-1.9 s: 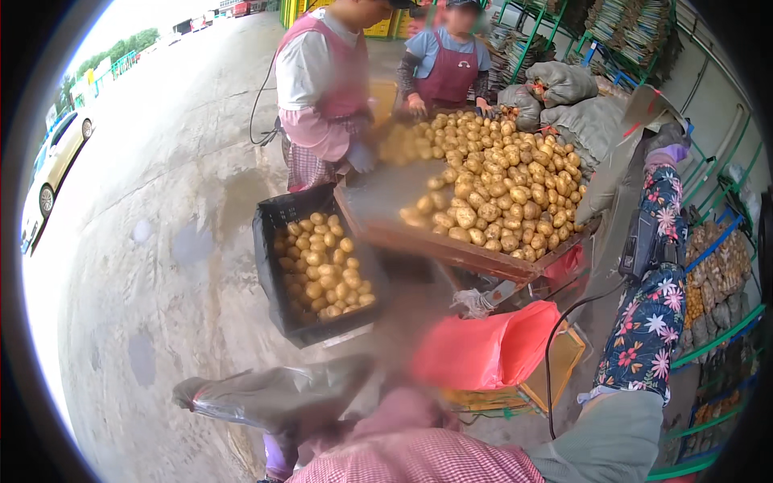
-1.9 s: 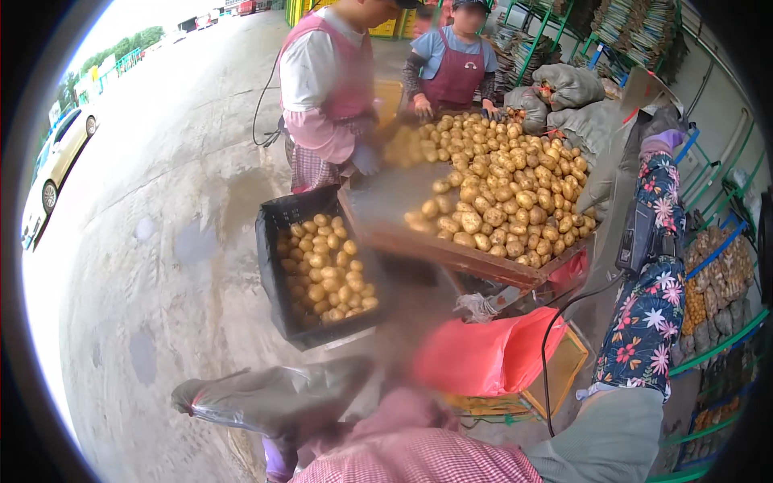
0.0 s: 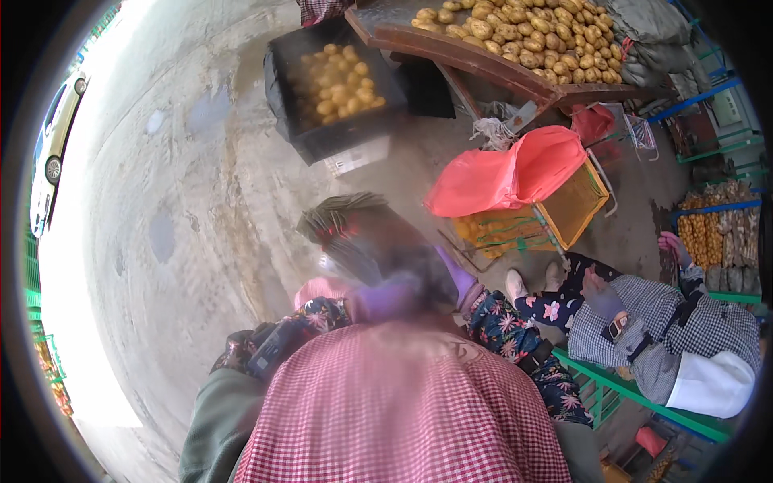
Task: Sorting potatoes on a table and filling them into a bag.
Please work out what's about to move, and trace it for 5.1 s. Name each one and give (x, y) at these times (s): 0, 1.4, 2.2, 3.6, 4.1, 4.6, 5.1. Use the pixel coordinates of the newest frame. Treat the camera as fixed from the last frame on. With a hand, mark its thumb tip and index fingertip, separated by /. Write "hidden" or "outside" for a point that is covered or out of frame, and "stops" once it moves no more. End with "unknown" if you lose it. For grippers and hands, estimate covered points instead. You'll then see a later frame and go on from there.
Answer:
grey-green woven sack with red string: (368, 245) (411, 226) (437, 220) (330, 249) (416, 176) (431, 132) hidden
left hand: (407, 267)/(417, 262) (409, 273)/(425, 271) (389, 259)/(393, 237) (296, 287)/(302, 279) (356, 236)/(370, 240) (435, 168)/(430, 152) (410, 149)/(409, 142)
right hand: (398, 275)/(389, 258) (408, 259)/(404, 244) (515, 269)/(504, 259) (402, 241)/(395, 239) (425, 180)/(422, 173) (456, 106)/(451, 108) (462, 190)/(463, 192)

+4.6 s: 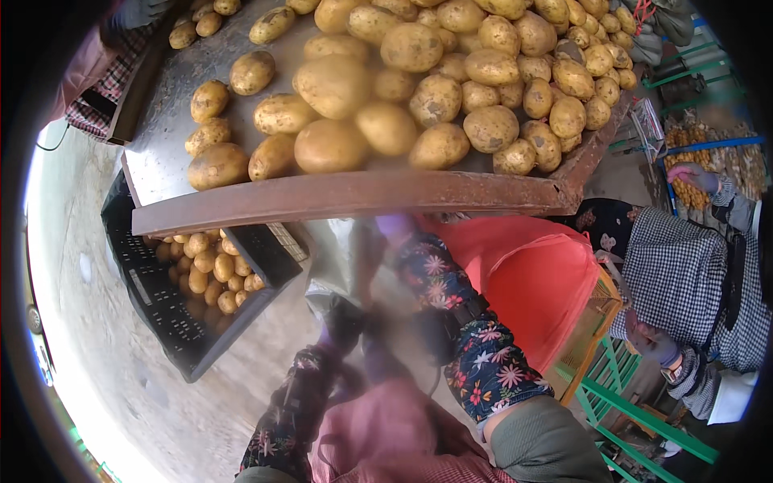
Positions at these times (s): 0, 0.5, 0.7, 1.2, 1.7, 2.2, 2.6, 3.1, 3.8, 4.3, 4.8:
grey-green woven sack with red string: (344, 260) hidden hidden hidden (373, 314) (399, 408) (347, 418) (317, 437) (288, 403) (312, 410) (313, 388)
left hand: (368, 316)/(353, 292) (333, 243)/(329, 231) (331, 239)/(326, 228) (326, 232)/(320, 225) (320, 320)/(323, 291) (279, 430)/(301, 428) (301, 413)/(307, 380) (296, 439)/(293, 419) (364, 418)/(355, 400) (244, 406)/(244, 390) (222, 422)/(220, 404)
right hand: (367, 190)/(361, 192) (418, 261)/(421, 260) (398, 246)/(402, 245) (378, 266)/(381, 261) (423, 335)/(423, 309) (488, 419)/(487, 404) outside outside/(361, 477) (381, 426)/(357, 415) (424, 424)/(423, 407) (443, 377)/(438, 370)

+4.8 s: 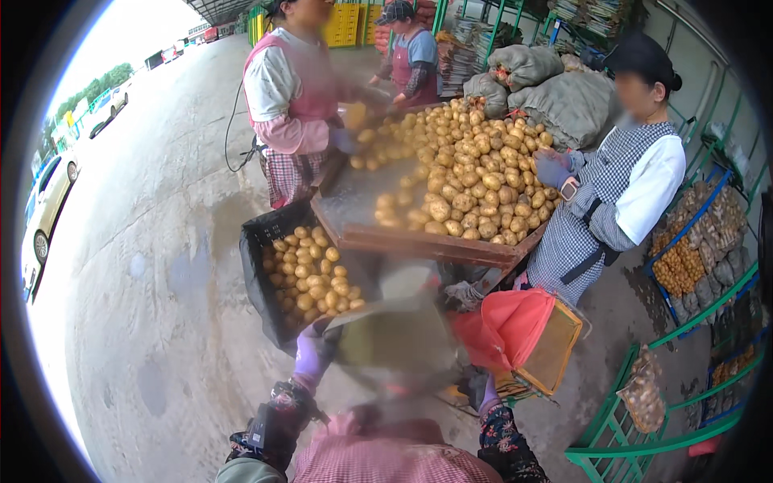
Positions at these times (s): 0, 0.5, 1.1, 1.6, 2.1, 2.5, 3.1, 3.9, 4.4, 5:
grey-green woven sack with red string: (393, 338) (417, 341) (378, 357) (389, 357) (390, 355) (392, 354) (402, 345) (420, 342) (442, 352) (439, 373)
left hand: (335, 329)/(335, 323) (333, 342)/(333, 338) (306, 342)/(307, 343) (334, 338)/(332, 338) (335, 339)/(332, 343) (339, 339)/(337, 336) (361, 326)/(357, 321) (387, 339)/(412, 309) (417, 345)/(421, 344) (391, 384)/(396, 376)
right hand: (465, 365)/(462, 365) (460, 353)/(459, 348) (460, 358)/(455, 355) (463, 353)/(453, 347) (457, 352)/(455, 345) (452, 352)/(455, 346) (390, 373)/(390, 365) (435, 388)/(421, 374) (492, 404)/(494, 380) (488, 423)/(485, 410)

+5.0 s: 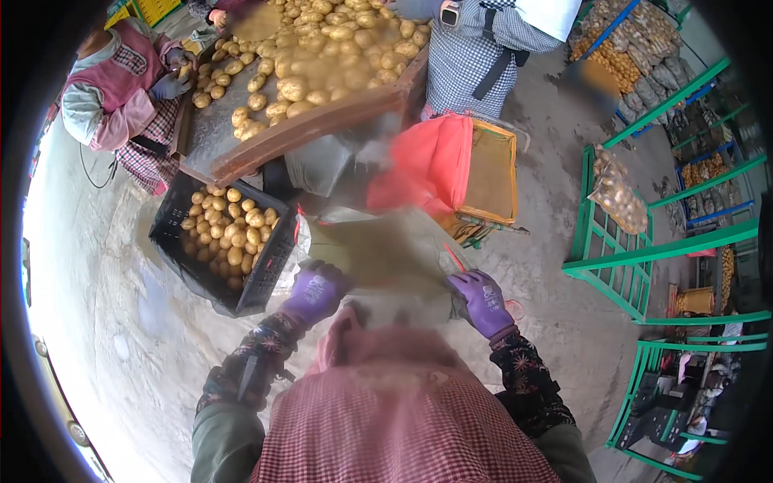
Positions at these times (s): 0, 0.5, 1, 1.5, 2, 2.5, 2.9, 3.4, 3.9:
grey-green woven sack with red string: (380, 260) (391, 293) (472, 330) (539, 332) (549, 257) (523, 217) (521, 198) (515, 209) (523, 216)
left hand: (341, 295)/(341, 285) (346, 310)/(345, 302) (428, 291)/(433, 289) (534, 284)/(534, 284) (536, 213)/(536, 213) (510, 169)/(511, 171) (495, 154)/(504, 160) (503, 218)/(491, 216) (493, 202)/(495, 207)
right hand: (459, 292)/(450, 278) (454, 322)/(451, 311) (517, 372)/(518, 360) (586, 374)/(589, 368) (577, 309)/(581, 301) (519, 256)/(525, 250) (489, 243)/(488, 239) (505, 256)/(505, 246) (486, 245)/(499, 240)

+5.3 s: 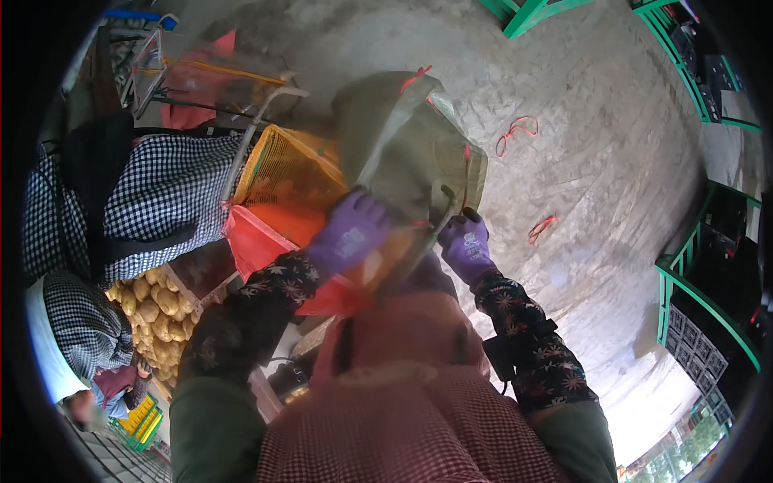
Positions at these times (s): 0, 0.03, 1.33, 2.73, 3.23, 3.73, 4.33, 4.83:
grey-green woven sack with red string: (408, 147) (406, 149) (423, 124) (308, 110) (298, 113) (299, 112) (298, 99) (312, 115)
left hand: (373, 230)/(377, 214) (373, 232)/(379, 216) (413, 210)/(423, 201) (318, 106)/(313, 103) (310, 103)/(293, 84) (311, 120)/(283, 90) (291, 107)/(293, 98) (295, 102)/(307, 102)
right hand: (441, 231)/(438, 218) (447, 237)/(442, 222) (467, 210)/(462, 207) (322, 88)/(306, 80) (321, 91)/(319, 86) (328, 83)/(331, 81) (305, 72)/(309, 69) (309, 70)/(310, 72)

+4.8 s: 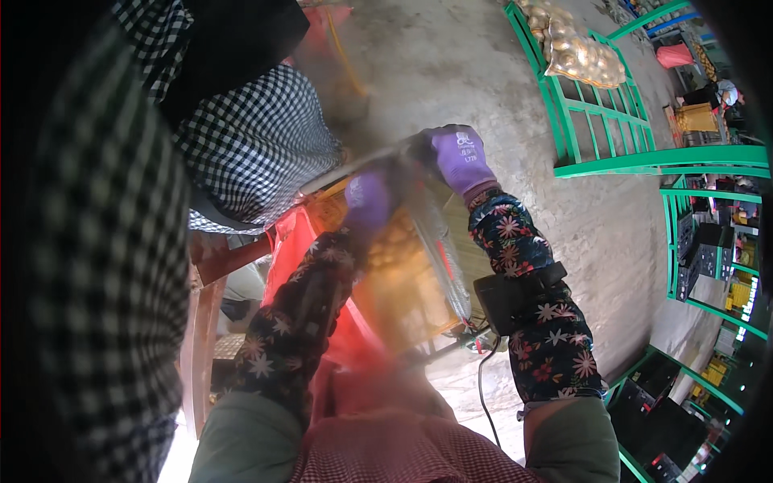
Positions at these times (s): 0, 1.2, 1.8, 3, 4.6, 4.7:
grey-green woven sack with red string: (444, 235) (486, 303) (486, 303) hidden hidden hidden
yellow potato: hidden hidden hidden (188, 347) (186, 380) (190, 380)
left hand: (390, 162)/(397, 168) (311, 422)/(301, 413) (312, 430)/(305, 423) (257, 433)/(249, 427) (175, 394)/(174, 373) (178, 395)/(175, 373)
right hand: (425, 147)/(423, 147) (482, 209)/(508, 183) (525, 197)/(537, 193) (262, 377)/(249, 365) (178, 394)/(157, 373) (174, 402)/(154, 376)

